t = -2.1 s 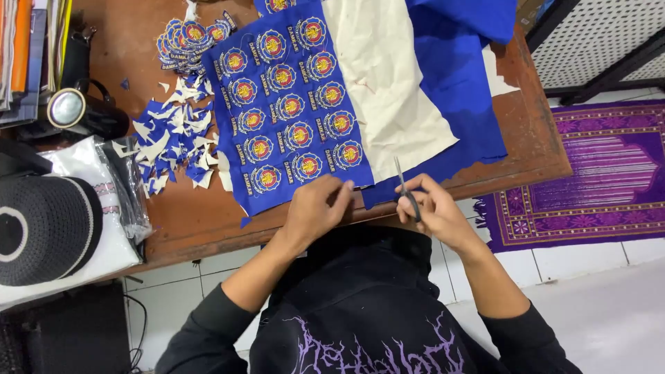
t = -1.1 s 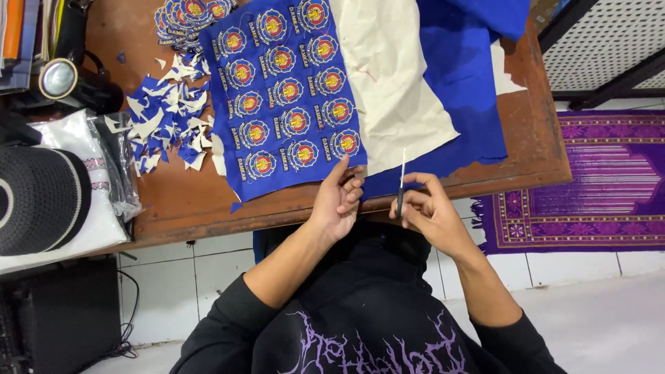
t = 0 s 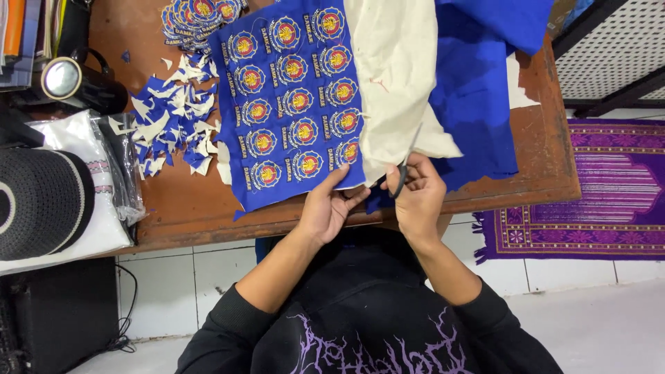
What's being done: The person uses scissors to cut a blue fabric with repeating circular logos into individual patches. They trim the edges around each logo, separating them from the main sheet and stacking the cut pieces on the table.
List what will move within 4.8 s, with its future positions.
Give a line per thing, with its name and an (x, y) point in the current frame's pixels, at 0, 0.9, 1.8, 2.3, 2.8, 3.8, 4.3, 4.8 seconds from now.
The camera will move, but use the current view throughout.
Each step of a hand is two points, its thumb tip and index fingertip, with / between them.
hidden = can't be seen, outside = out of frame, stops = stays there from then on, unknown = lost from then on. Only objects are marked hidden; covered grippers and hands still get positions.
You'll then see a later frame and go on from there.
black-handled scissors: (404, 167) (420, 147) (384, 128) (379, 134) (394, 136) (352, 123) (351, 127) (366, 130)
blue logo fabric sheet with cream backing: (312, 100) (300, 61) (293, 57) (295, 57) (296, 59) (293, 57) (297, 58) (301, 61)
left hand: (346, 166)/(349, 164) (367, 207)/(363, 150) (342, 118)/(340, 124) (340, 114)/(343, 124) (341, 115)/(341, 127) (337, 108)/(338, 118) (339, 126)/(339, 103) (339, 122)/(344, 119)
right hand: (387, 165)/(396, 158) (403, 144)/(406, 146) (368, 122)/(368, 125) (361, 125)/(364, 125) (378, 132)/(381, 134) (362, 131)/(347, 105) (361, 122)/(347, 95) (371, 118)/(366, 113)

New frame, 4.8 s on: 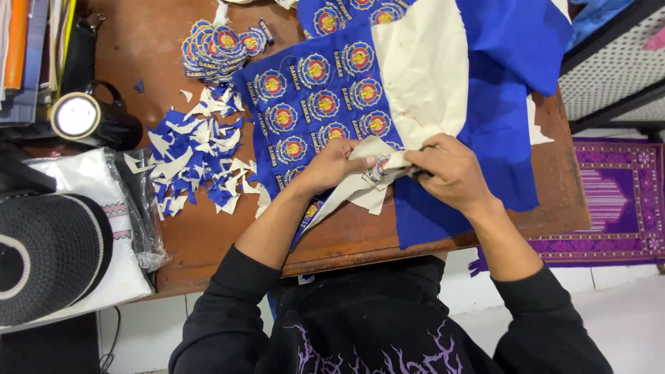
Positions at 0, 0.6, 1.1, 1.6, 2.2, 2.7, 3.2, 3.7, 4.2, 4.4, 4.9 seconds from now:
black-handled scissors: (407, 172) (425, 196) (490, 197) (462, 186) (348, 152) (299, 131) (315, 90) (322, 96) stops
blue logo fabric sheet with cream backing: (339, 103) (337, 103) (351, 132) (353, 135) (343, 118) (345, 134) (347, 129) (348, 121) (345, 113) (345, 112) (348, 118)
left hand: (372, 161)/(375, 157) (383, 171)/(396, 167) (404, 218)/(405, 149) (417, 178)/(410, 156) (331, 137)/(371, 146) (323, 121)/(319, 126) (333, 73)/(337, 90) (331, 78)/(336, 93) (347, 79)/(348, 81) (343, 75)/(348, 77) (348, 82)/(350, 82)
right hand: (411, 160)/(408, 157) (425, 184)/(422, 187) (460, 207)/(491, 166) (461, 192)/(466, 169) (375, 171)/(369, 162) (347, 60)/(361, 56) (344, 84)/(348, 86) (343, 84)/(351, 82) (362, 68)/(357, 71) (363, 57)/(369, 57) (355, 72)/(354, 71)

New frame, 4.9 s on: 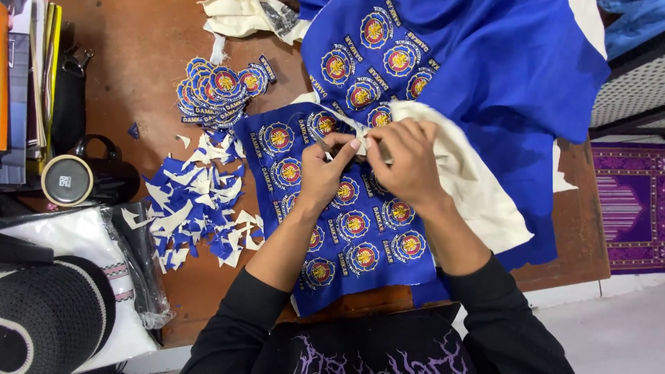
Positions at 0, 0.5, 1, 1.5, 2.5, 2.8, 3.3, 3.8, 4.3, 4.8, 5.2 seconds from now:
black-handled scissors: (329, 152) (326, 151) (331, 146) (335, 149) (330, 150) (338, 161) (335, 154) (345, 162) (336, 162) (335, 176) (334, 169)
blue logo fabric sheet with cream backing: (359, 191) (358, 192) (357, 192) (358, 190) (358, 193) (359, 195) (361, 193) (361, 199) (361, 202) (356, 205) (361, 211)
left hand: (360, 141)/(362, 141) (360, 140)/(362, 140) (360, 147)/(359, 151) (364, 147)/(364, 151) (359, 152)/(358, 160) (371, 169)/(359, 158) (361, 146)/(366, 150) (374, 157)/(365, 157) (362, 153)/(364, 150) (343, 145)/(357, 153) (334, 141)/(347, 151)
right hand: (368, 138)/(368, 136) (369, 148)/(369, 147) (362, 161)/(373, 157) (370, 154)/(375, 151) (383, 137)/(377, 146) (373, 145)/(379, 152) (390, 124)/(386, 146) (376, 136)/(382, 152) (420, 110)/(418, 122) (503, 89)/(496, 119) (527, 150)/(526, 147)

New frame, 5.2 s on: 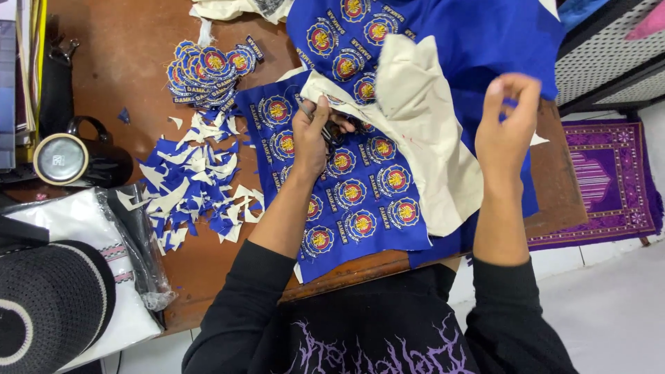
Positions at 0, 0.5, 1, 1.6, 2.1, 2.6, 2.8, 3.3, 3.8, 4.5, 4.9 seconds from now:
black-handled scissors: (327, 127) (352, 128) (373, 129) (366, 147) (351, 159) (361, 138) (365, 137) (368, 140) (367, 135) (362, 137) (397, 159)
blue logo fabric sheet with cream backing: (356, 161) (375, 182) (375, 177) (379, 175) (373, 180) (362, 175) (363, 175) (362, 173) (364, 169) stops
left hand: (326, 98)/(338, 109) (403, 124)/(375, 132) (384, 135)/(375, 131) (375, 132)/(370, 137) (366, 137)/(361, 139) (384, 134)/(382, 140) (386, 135)/(388, 139) (385, 140)/(390, 139) (381, 133)/(381, 137) (365, 113)/(376, 126) (457, 174)/(485, 166)
right hand: (500, 84)/(499, 84) (441, 114)/(463, 112) (462, 106)/(455, 125) (467, 105)/(453, 113) (452, 108)/(449, 117) (468, 106)/(481, 100) (396, 138)/(405, 128) (394, 134)/(393, 133) (392, 129)/(390, 129) (436, 162)/(433, 156) (430, 196)/(432, 177)

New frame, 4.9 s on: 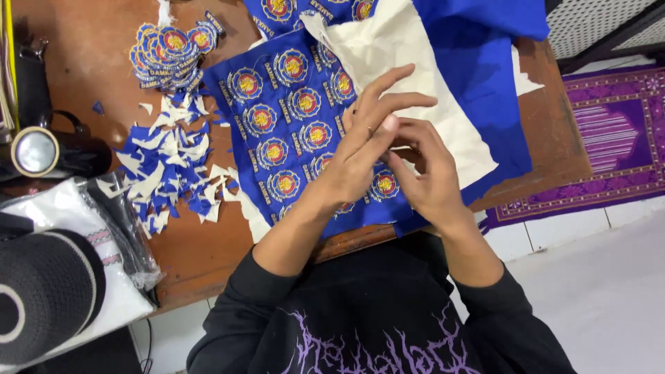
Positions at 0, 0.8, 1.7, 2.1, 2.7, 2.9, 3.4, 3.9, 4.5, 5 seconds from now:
black-handled scissors: (361, 118) (455, 165) (584, 173) (558, 174) (430, 183) (422, 206) (405, 217) (458, 190) (404, 220) (402, 212)
blue logo fabric sheet with cream backing: (330, 136) (332, 147) (367, 90) (381, 65) (362, 83) stops
left hand: (396, 117)/(433, 107) (329, 116)/(373, 107) unknown
right hand: (391, 151)/(390, 130) (428, 172)/(436, 169) (568, 165)/(552, 170) (537, 169)/(525, 174) (417, 186)/(412, 198) (418, 208)/(409, 227) (403, 220)/(390, 244) (456, 197)/(425, 197) (408, 219)/(391, 247) (407, 209)/(392, 243)

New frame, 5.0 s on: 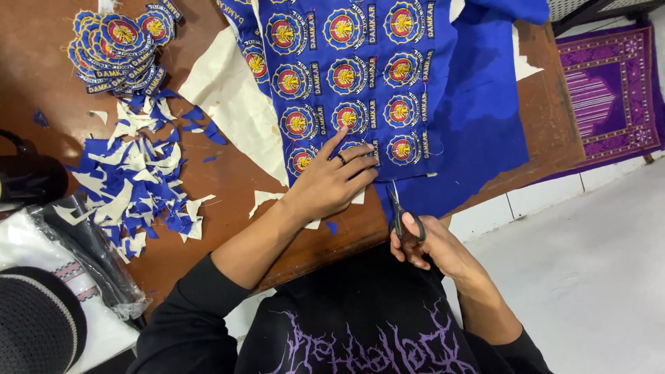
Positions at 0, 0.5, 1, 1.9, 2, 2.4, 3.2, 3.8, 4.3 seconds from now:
black-handled scissors: (400, 213) (395, 203) (395, 205) (392, 199) (392, 199) (392, 201) (393, 197) (390, 198) (391, 187)
blue logo fabric sheet with cream backing: (348, 78) (351, 97) (353, 99) (349, 84) stops
left hand: (375, 177)/(375, 172) (379, 186)/(384, 181) (381, 189)/(386, 182) (379, 183)/(382, 179) (379, 182)/(381, 179) (380, 182)/(383, 177) (377, 177)/(381, 176) (375, 170)/(376, 166) (375, 175)/(380, 175)
right hand: (406, 211)/(391, 245) (399, 206)/(384, 232) (394, 208)/(385, 234) (391, 202)/(388, 230) (390, 202)/(387, 230) (390, 206)/(387, 233) (388, 200)/(387, 229) (390, 201)/(383, 231) (387, 191)/(381, 221)

